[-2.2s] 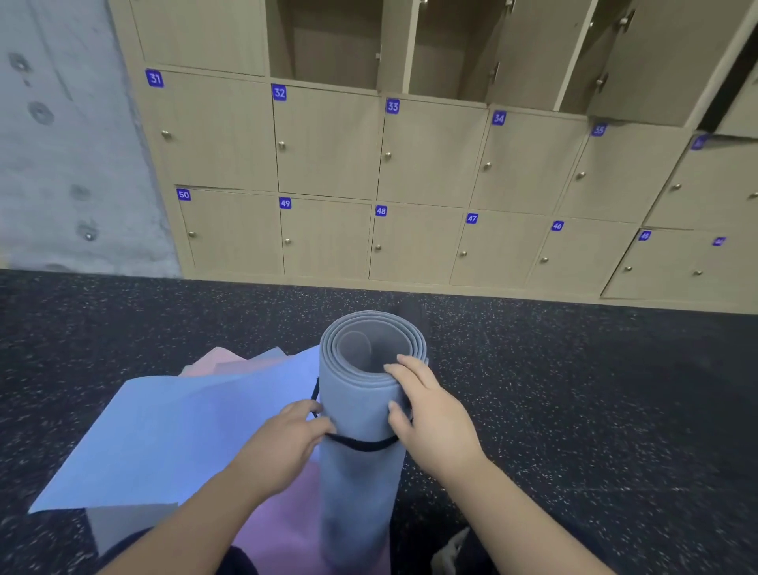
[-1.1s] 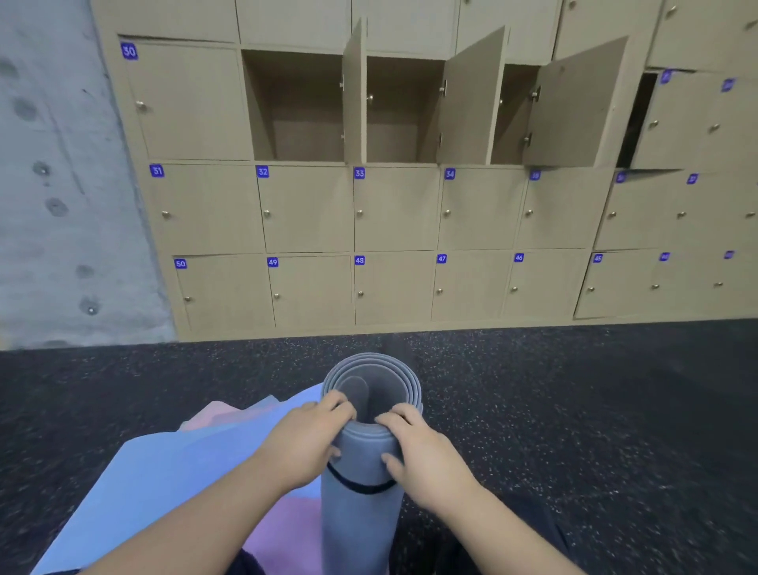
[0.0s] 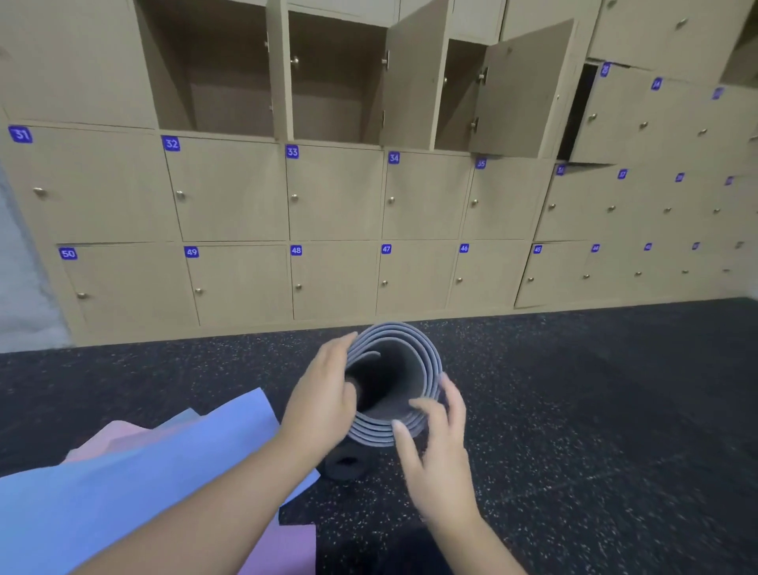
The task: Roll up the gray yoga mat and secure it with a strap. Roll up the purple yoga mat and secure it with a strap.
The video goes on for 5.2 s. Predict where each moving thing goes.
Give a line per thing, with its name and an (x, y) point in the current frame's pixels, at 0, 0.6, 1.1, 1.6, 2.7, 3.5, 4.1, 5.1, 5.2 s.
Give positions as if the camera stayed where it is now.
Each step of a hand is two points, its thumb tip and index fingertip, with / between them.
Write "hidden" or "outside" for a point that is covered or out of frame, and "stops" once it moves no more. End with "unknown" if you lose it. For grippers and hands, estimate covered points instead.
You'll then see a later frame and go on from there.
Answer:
rolled gray-blue yoga mat with strap: (388, 385) (403, 392) (393, 416) (386, 405) (383, 397) stops
purple yoga mat: (282, 552) (282, 552) (282, 552) (282, 552) outside outside outside (216, 514) (213, 520)
left hand: (339, 378)/(351, 328) (375, 406)/(391, 370) (376, 471)/(388, 418) (363, 469)/(370, 445) outside/(294, 571) outside outside/(207, 527) (240, 474)/(235, 431) (240, 499)/(243, 457)
right hand: (392, 422)/(403, 394) (434, 416)/(437, 384) (417, 447)/(414, 415) (409, 458)/(405, 431) (339, 519)/(333, 481) (292, 574)/(288, 542) (289, 535)/(279, 520) (277, 533)/(269, 494) (262, 545)/(259, 514)

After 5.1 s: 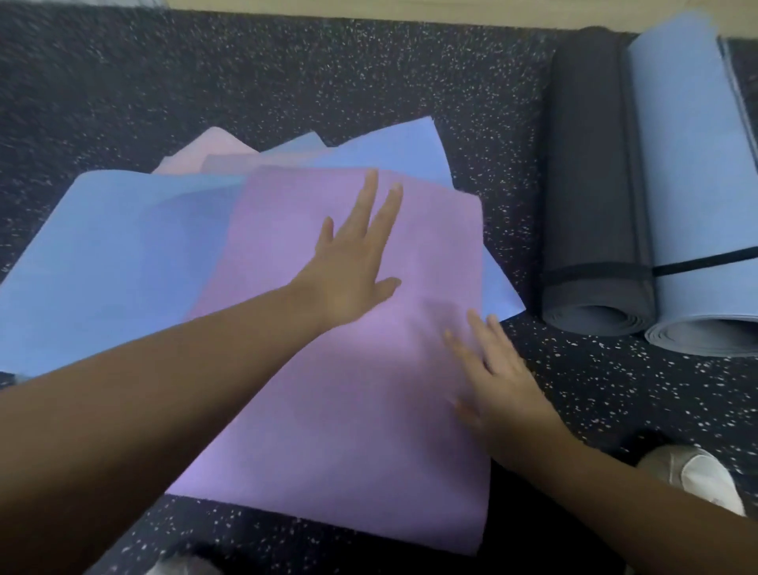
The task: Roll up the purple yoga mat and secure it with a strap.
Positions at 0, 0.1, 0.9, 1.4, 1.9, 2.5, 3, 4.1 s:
purple yoga mat: (349, 356) (343, 353) (332, 306) (332, 289) (335, 286) (332, 288) (341, 279) (347, 224)
left hand: (398, 279)/(397, 183) (395, 325)/(408, 247) (293, 476)/(353, 414) (302, 468)/(326, 406) (265, 476)/(305, 419) (258, 484)/(310, 420) (294, 469)/(326, 407) (361, 294)/(372, 300)
right hand: (456, 403)/(450, 333) (430, 423)/(426, 360) (431, 434)/(435, 385) (433, 484)/(417, 411) (400, 509)/(394, 461) (394, 514)/(392, 457) (438, 445)/(415, 399) (448, 358)/(449, 286)

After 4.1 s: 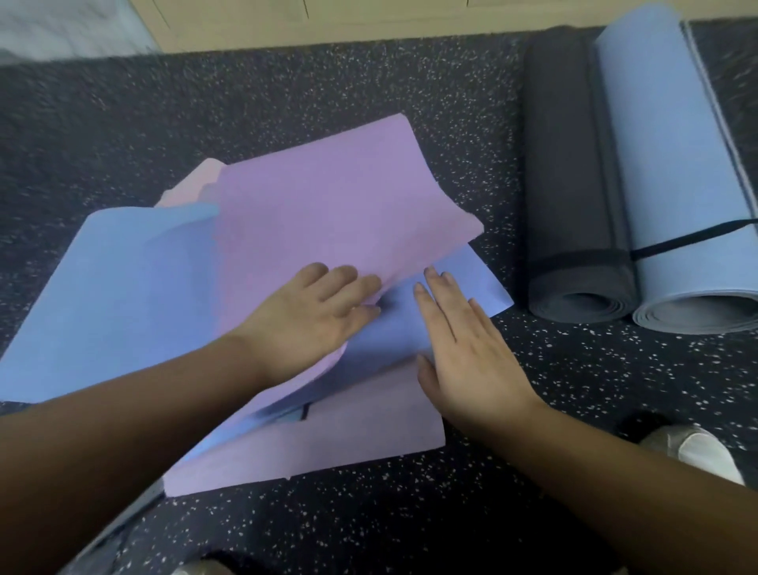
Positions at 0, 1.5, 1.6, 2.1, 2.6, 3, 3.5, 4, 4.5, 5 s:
purple yoga mat: (332, 237) (261, 201) (275, 220) (347, 253) (349, 252) (354, 257) (350, 270) (352, 273) (354, 294) (351, 291)
left hand: (341, 300)/(356, 306) (298, 330)/(299, 309) (296, 398)/(303, 353) (295, 388)/(291, 389) (309, 392)/(319, 380) (306, 394)/(315, 377) (299, 402)/(318, 381) (293, 410)/(320, 375) (284, 461)/(332, 423) (311, 428)/(331, 398)
right hand: (429, 354)/(425, 286) (409, 348)/(421, 345) (403, 379)/(412, 373) (400, 422)/(392, 409) (433, 399)/(407, 377) (423, 397)/(419, 370) (431, 426)/(404, 391) (434, 415)/(410, 397) (435, 439)/(411, 421) (426, 420)/(410, 418)

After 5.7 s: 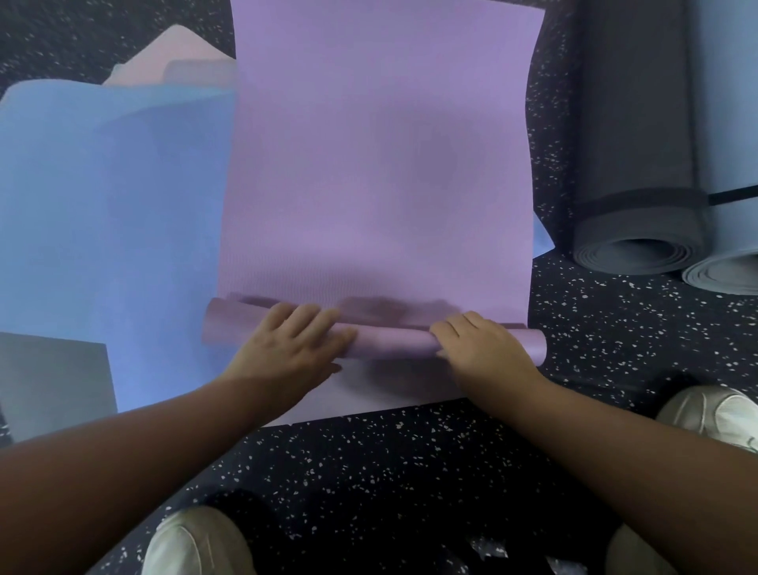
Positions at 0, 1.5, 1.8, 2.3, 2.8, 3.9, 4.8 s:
purple yoga mat: (379, 207) (380, 179) (380, 162) (378, 178) (392, 286) (381, 290) (382, 256)
left hand: (336, 351)/(343, 325) (333, 313)/(372, 252) (340, 288)/(372, 219) (327, 291)/(380, 235) (322, 414)/(389, 347) (369, 399)/(397, 355) (403, 341)/(397, 286)
right hand: (451, 352)/(447, 346) (458, 337)/(448, 267) (460, 327)/(451, 262) (480, 347)/(466, 281) (518, 529)/(495, 425) (473, 458)/(470, 364) (469, 394)/(459, 327)

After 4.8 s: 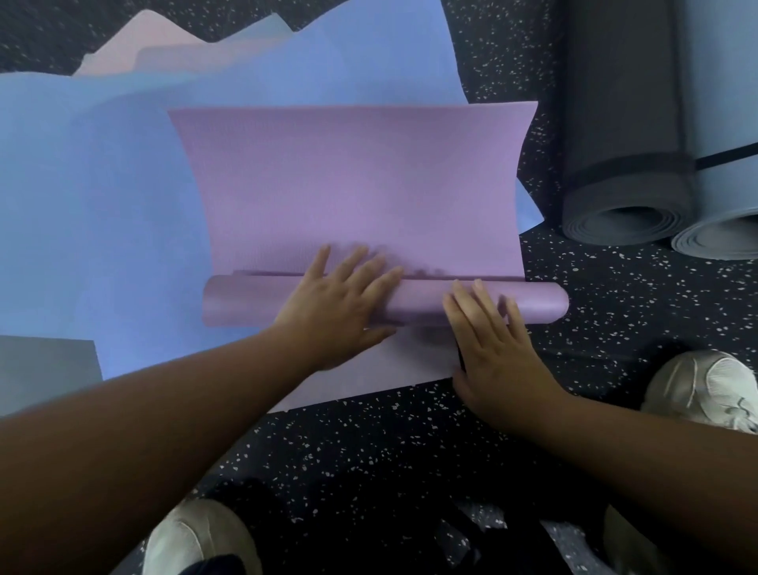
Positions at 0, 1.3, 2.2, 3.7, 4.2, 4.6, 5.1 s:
purple yoga mat: (370, 237) (372, 239) (404, 324) (409, 275) stops
black strap: (503, 539) (503, 539) (503, 539) (503, 539) (552, 565) (549, 463) (550, 483)
left hand: (394, 322)/(386, 268) (352, 302)/(393, 245) (414, 384)/(423, 316) (385, 339)/(452, 281) stops
right hand: (462, 371)/(451, 305) (464, 304)/(466, 253) (492, 387)/(483, 348) (545, 482)/(512, 473) (555, 506)/(506, 506) (556, 442)/(526, 411) (553, 476)/(551, 473)

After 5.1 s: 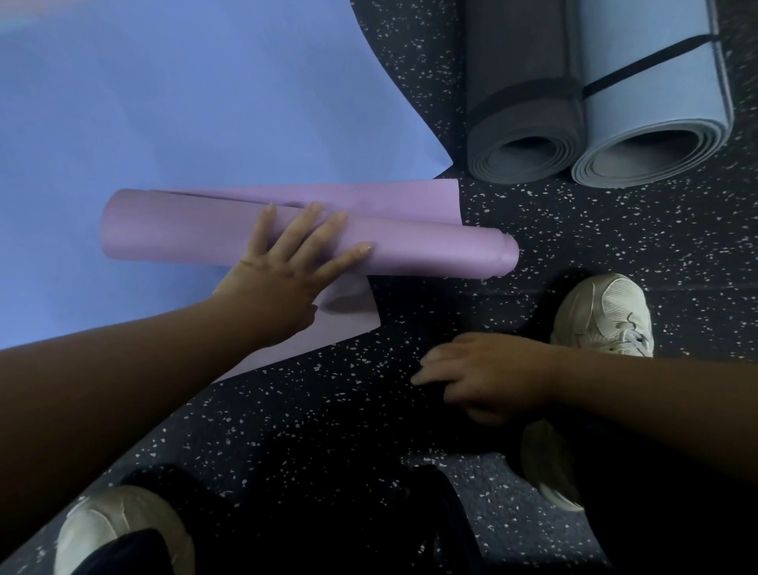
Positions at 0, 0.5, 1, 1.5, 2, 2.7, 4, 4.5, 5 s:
purple yoga mat: (310, 232) (309, 231) (306, 217) (306, 205) (296, 210) (294, 193) hidden hidden hidden
black strap: (462, 415) (455, 358) (451, 248) (479, 228) (476, 239) (469, 215) hidden hidden hidden
left hand: (297, 303)/(357, 237) (296, 302)/(357, 236) (313, 271)/(356, 198) (328, 238)/(369, 174) (338, 240)/(352, 194) (383, 226)/(424, 160) unknown
right hand: (466, 408)/(467, 407) (460, 358)/(438, 340) (486, 252)/(476, 248) (479, 248)/(517, 199) (493, 241)/(498, 228) (492, 250)/(459, 203) unknown

